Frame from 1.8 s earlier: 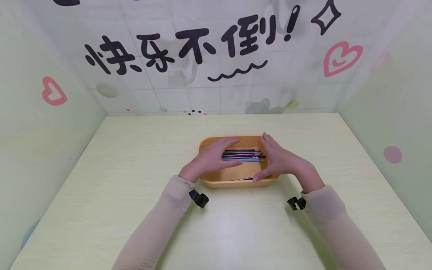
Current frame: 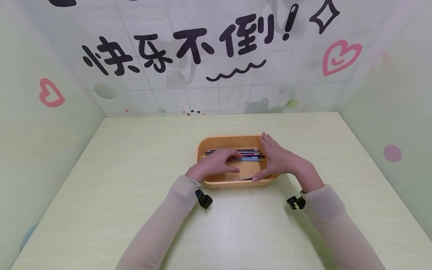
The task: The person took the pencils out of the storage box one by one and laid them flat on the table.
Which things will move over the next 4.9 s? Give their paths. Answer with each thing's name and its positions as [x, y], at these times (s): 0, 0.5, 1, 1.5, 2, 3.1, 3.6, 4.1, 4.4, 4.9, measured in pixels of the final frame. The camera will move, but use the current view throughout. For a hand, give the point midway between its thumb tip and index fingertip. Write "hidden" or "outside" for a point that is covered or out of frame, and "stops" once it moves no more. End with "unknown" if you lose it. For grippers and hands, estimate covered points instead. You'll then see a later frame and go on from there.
light blue pencil with yellow eraser: [242, 160] [237, 163] [233, 172] [234, 170] [233, 164] [206, 148] [176, 149] [158, 150] [155, 150] [161, 151]
left hand: [235, 164] [232, 165] [228, 172] [228, 171] [230, 165] [203, 149] [175, 150] [158, 150] [151, 152] [156, 153]

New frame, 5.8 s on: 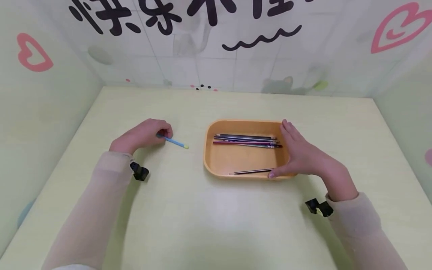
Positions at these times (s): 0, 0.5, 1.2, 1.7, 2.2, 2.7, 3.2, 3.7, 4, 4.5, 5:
left hand: [159, 140] [160, 141] [174, 136] [188, 136] [203, 140] [222, 142] [236, 144] [240, 143] [235, 143] [231, 142] [233, 140]

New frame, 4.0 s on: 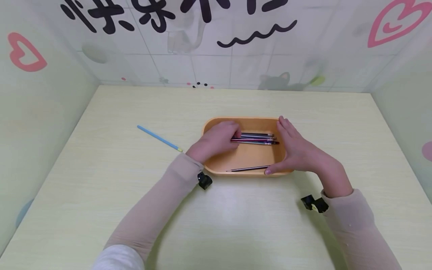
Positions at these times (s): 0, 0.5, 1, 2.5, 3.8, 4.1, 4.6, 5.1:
dark red pencil with white eraser: [241, 140] [242, 144] [246, 140] [196, 144] [156, 156] [153, 156] [150, 153] [149, 153]
left hand: [232, 140] [227, 140] [229, 138] [183, 143] [146, 154] [143, 154] [138, 151] [136, 150]

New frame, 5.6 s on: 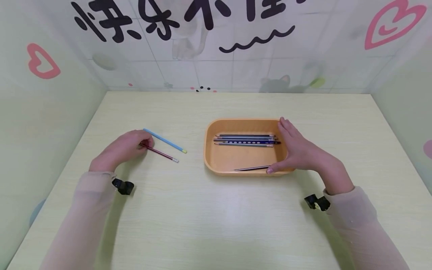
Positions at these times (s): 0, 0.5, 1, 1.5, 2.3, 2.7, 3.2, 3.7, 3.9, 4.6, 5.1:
left hand: [142, 148] [143, 147] [147, 146] [157, 141] [177, 141] [188, 142] [202, 143] [217, 146] [222, 147] [235, 152] [239, 153]

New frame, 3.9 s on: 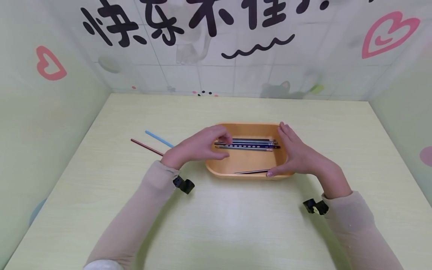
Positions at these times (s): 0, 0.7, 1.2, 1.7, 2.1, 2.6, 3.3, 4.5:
gray-green pencil with white eraser: [244, 149] [244, 149] [244, 149] [244, 149] [242, 151] [244, 156] [248, 146] [175, 147]
left hand: [223, 149] [236, 154] [239, 155] [238, 153] [235, 152] [234, 156] [237, 147] [173, 150]

